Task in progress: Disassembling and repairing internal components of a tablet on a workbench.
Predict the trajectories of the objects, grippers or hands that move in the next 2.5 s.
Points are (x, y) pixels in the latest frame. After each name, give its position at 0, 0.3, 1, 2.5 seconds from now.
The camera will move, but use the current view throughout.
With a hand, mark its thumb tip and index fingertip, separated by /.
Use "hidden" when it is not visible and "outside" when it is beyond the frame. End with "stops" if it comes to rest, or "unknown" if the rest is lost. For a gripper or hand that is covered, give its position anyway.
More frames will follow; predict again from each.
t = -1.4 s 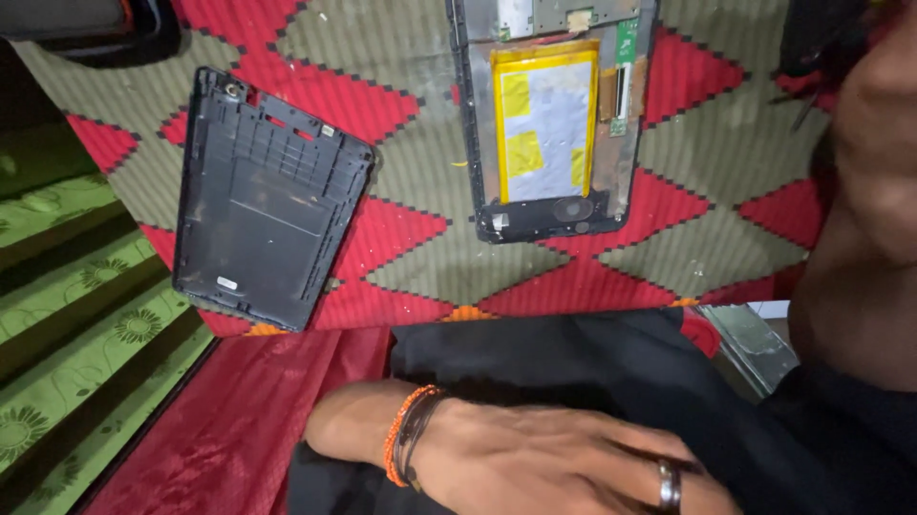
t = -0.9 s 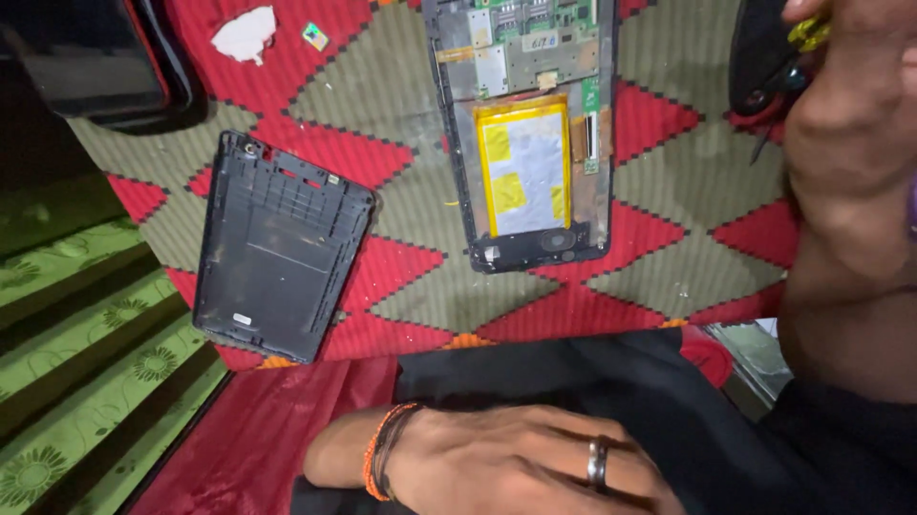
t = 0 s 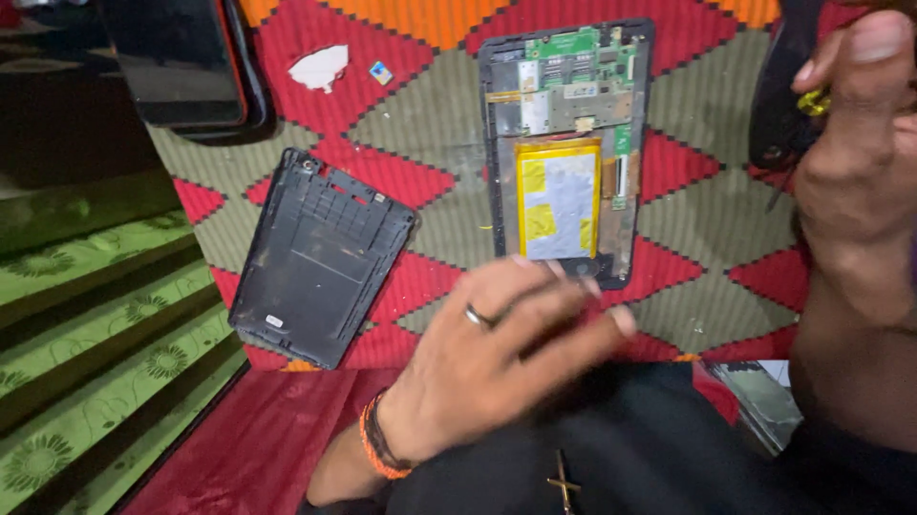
opened tablet with yellow-edged battery: (562, 154) (578, 154) (581, 170) (588, 174)
yellow-handled screwdriver: (805, 126) (803, 67) (729, 45) (754, 67)
left hand: (594, 341)/(626, 310) (541, 294)/(531, 206) (540, 296)/(529, 220) (556, 326)/(545, 262)
right hand: (888, 33)/(813, 86) (750, 28)/(760, 8) (716, 6)/(690, 6) (758, 11)/(730, 19)

